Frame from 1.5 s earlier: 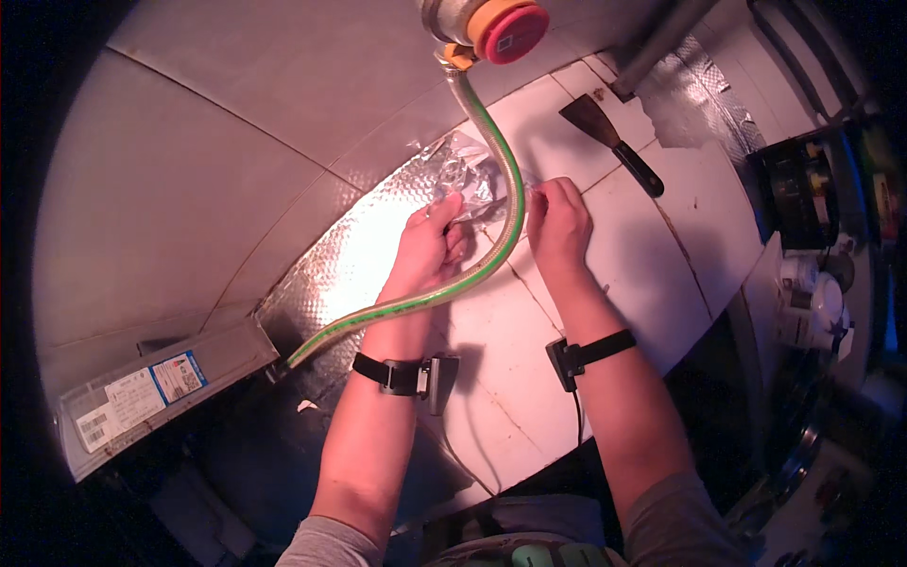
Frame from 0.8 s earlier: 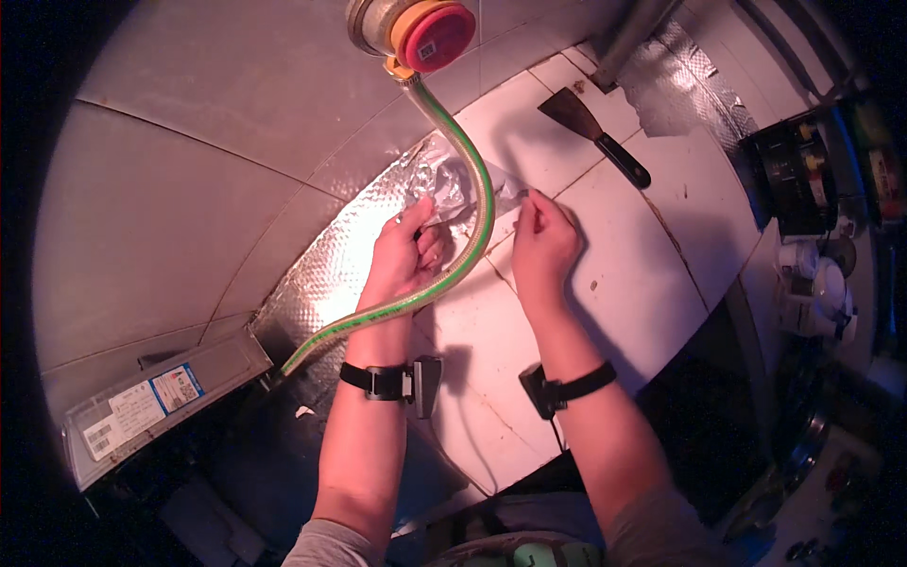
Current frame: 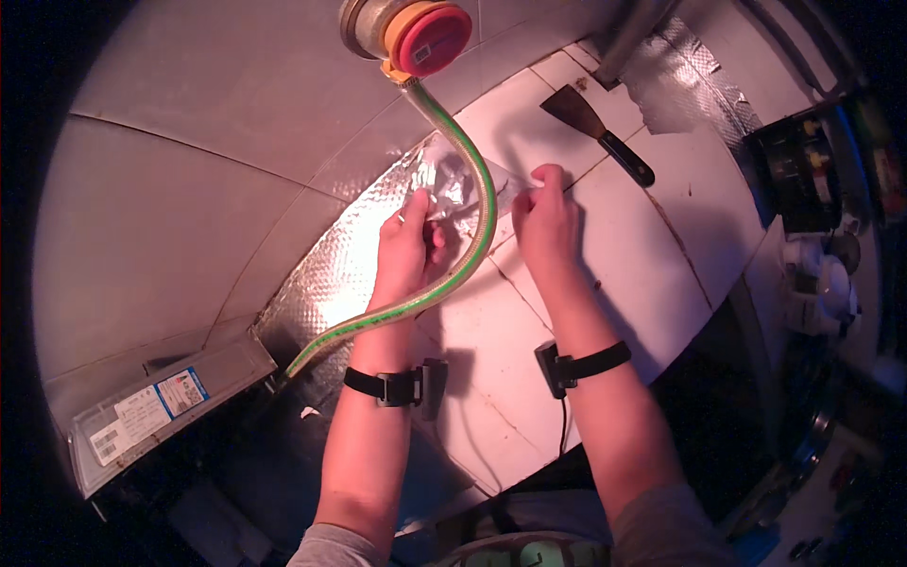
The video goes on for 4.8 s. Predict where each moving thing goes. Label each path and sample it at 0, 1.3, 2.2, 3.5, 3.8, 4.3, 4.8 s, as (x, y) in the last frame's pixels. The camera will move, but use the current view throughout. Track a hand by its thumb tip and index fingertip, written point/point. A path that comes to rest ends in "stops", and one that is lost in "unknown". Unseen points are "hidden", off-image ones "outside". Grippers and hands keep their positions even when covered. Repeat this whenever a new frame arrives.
left hand: (423, 190)/(435, 215) (432, 211)/(438, 209) (429, 211)/(437, 211) (432, 211)/(437, 213) (435, 211)/(439, 213) (428, 207)/(433, 209) (428, 208)/(430, 210)
right hand: (525, 194)/(534, 180) (517, 200)/(523, 186) (548, 190)/(549, 188) (554, 180)/(553, 181) (546, 182)/(550, 183) stops

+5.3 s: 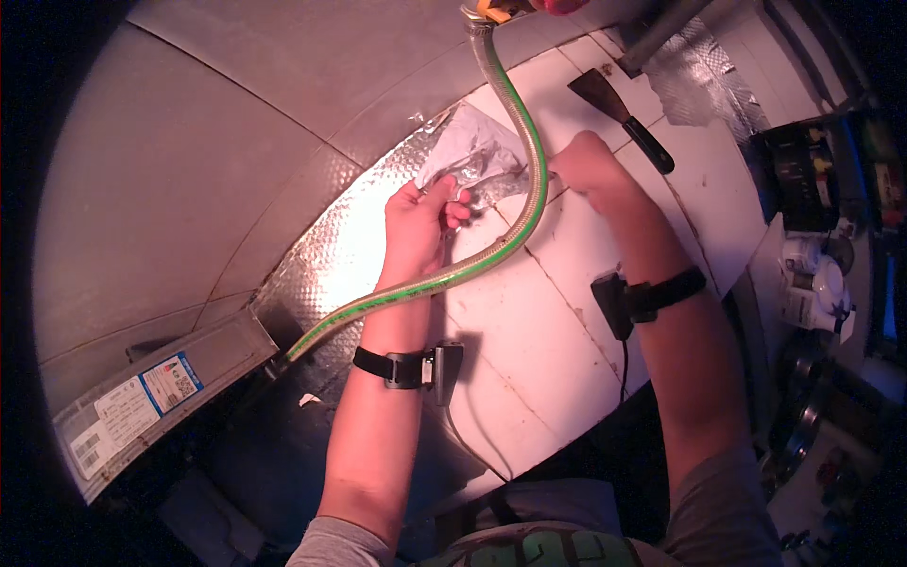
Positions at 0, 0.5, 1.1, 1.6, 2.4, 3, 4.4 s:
left hand: (451, 180)/(452, 181) (453, 179)/(453, 182) (455, 181)/(455, 183) (452, 181)/(452, 182) (445, 177)/(443, 182) (441, 170)/(441, 171) (427, 176)/(433, 179)
right hand: (553, 162)/(561, 160) (563, 163)/(572, 162) (555, 166)/(565, 166) (540, 167)/(552, 165) (526, 172)/(536, 167) (542, 185)/(523, 196) (512, 164)/(508, 173)

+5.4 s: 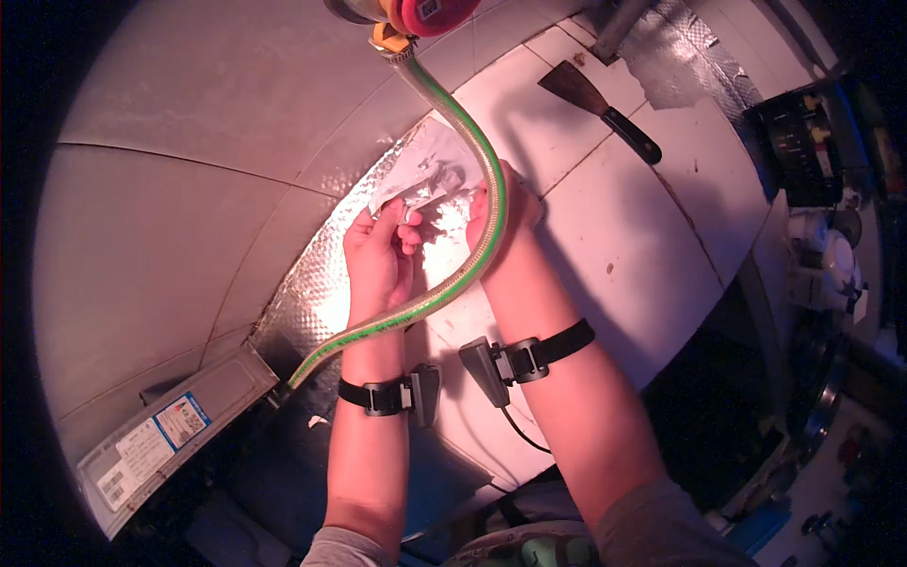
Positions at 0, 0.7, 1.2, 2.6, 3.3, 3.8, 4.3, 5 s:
white-backed silver foil sheet: (429, 166) (428, 168) (427, 171) (424, 175) (421, 179) (418, 184) (416, 188) (415, 193)
green striped gas hose: (480, 252) (480, 252) (487, 253) (479, 265) (478, 265) (474, 269) (470, 274) (467, 274)
left hand: (393, 201)/(400, 202) (387, 206)/(393, 204) (383, 206)/(388, 201) (373, 214)/(377, 209) (367, 223)/(369, 222) (362, 228)/(365, 227) (359, 237)/(362, 231) (359, 247)/(361, 240)
right hand: (490, 162)/(498, 181) (487, 164)/(477, 184) (500, 165)/(482, 187) (476, 176)/(479, 190) (470, 182)/(473, 198) (467, 188)/(467, 204) (463, 192)/(466, 209) (462, 198)/(462, 220)

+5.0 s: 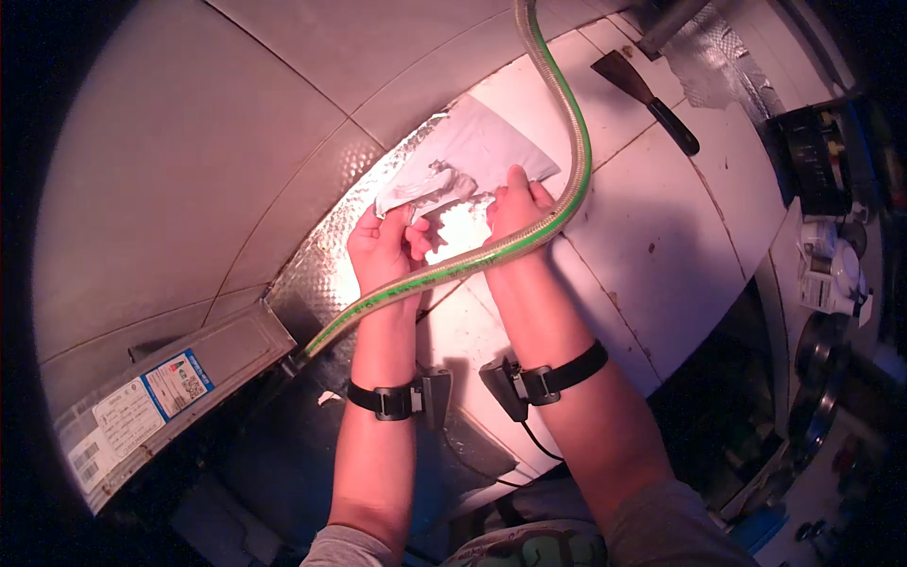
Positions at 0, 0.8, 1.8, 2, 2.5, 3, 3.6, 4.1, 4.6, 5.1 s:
white-backed silver foil sheet: (466, 155) (462, 163) (460, 171) (459, 173) (457, 177) (454, 183) (452, 191) (449, 195) (444, 200) (443, 204)
left hand: (402, 203)/(404, 197) (402, 215)/(400, 208) (402, 229)/(402, 217) (403, 234)/(401, 222) (401, 243)/(401, 232) (393, 251)/(401, 245) (391, 266)/(400, 255) (391, 276)/(393, 261) (387, 283)/(391, 272) (387, 289)/(389, 280)
right hand: (511, 166)/(511, 188) (509, 172)/(508, 193) (509, 183)/(497, 204) (505, 184)/(503, 206) (503, 187)/(508, 214) (506, 192)/(499, 218) (501, 204)/(491, 215) (497, 207)/(493, 219) (486, 218)/(489, 229) (487, 223)/(487, 238)

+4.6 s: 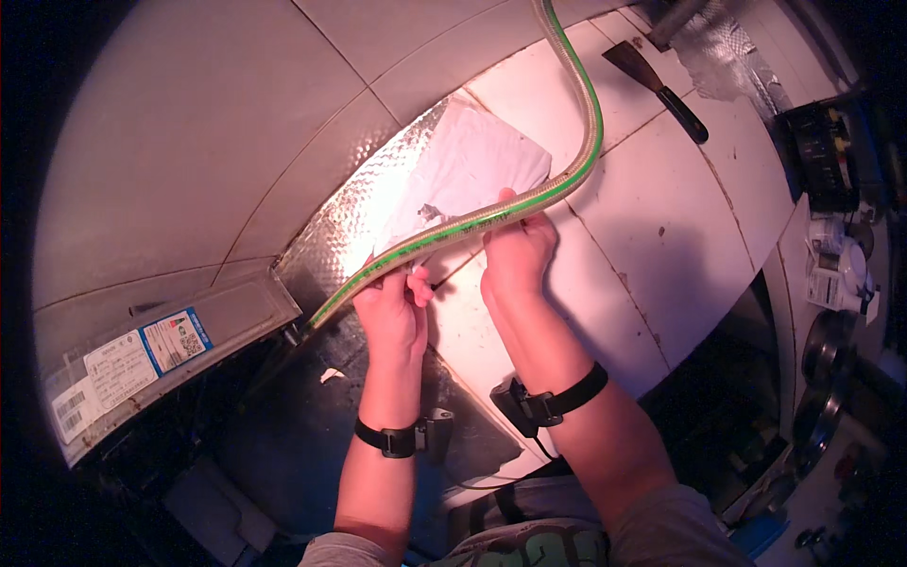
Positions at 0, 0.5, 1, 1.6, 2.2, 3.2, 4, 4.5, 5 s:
green striped gas hose: (547, 191) (547, 191) (546, 191) (541, 185) (541, 179) (528, 182) stops
left hand: (397, 256)/(402, 246) (397, 261)/(399, 253) (392, 271)/(394, 264) (378, 274)/(379, 266) (362, 275)/(372, 270) (435, 183)/(423, 189) (422, 195)/(412, 202) (411, 194)/(402, 204) (411, 199)/(401, 210)
right hand: (499, 195)/(501, 206) (499, 201)/(499, 215) (495, 211)/(484, 228) (481, 215)/(471, 233) (451, 191)/(461, 218) (467, 219)/(468, 234) (481, 195)/(476, 205) (483, 200)/(480, 212) (485, 203)/(480, 217)

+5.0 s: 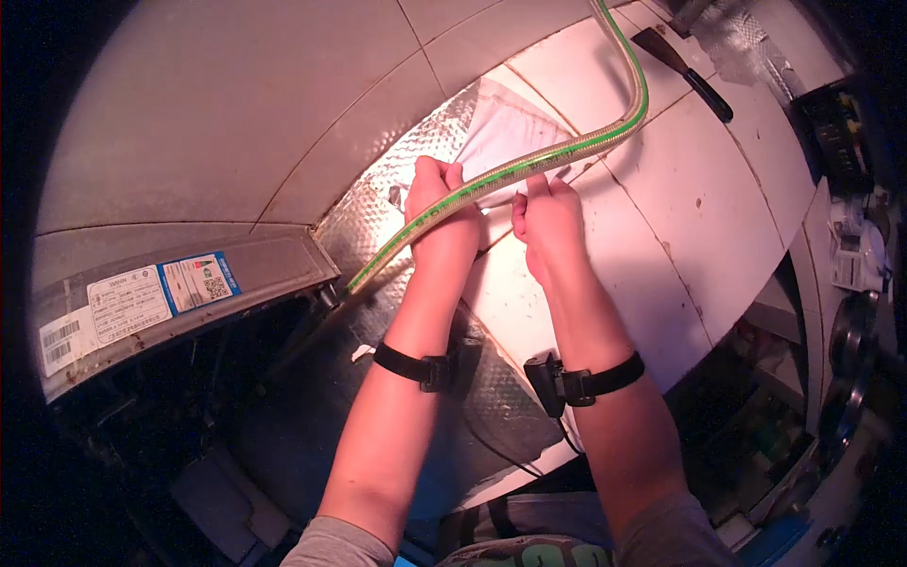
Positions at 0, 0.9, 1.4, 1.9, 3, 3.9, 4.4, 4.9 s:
white-backed silver foil sheet: (500, 142) (499, 151) (495, 155) (495, 161) (490, 180) (486, 195) (480, 193) (499, 176)
left hand: (455, 167)/(445, 178) (456, 182)/(446, 192) (453, 202)/(441, 202) (456, 201)/(440, 205) (450, 219)/(444, 221) (444, 237)/(435, 243) (465, 262)/(426, 222) (504, 235)/(497, 195)
right hand: (529, 173)/(524, 187) (533, 176)/(518, 200) (531, 183)/(520, 200) (529, 187)/(525, 205) (524, 201)/(515, 218) (518, 217)/(510, 238) (515, 214)/(509, 244) (523, 254)/(537, 255)

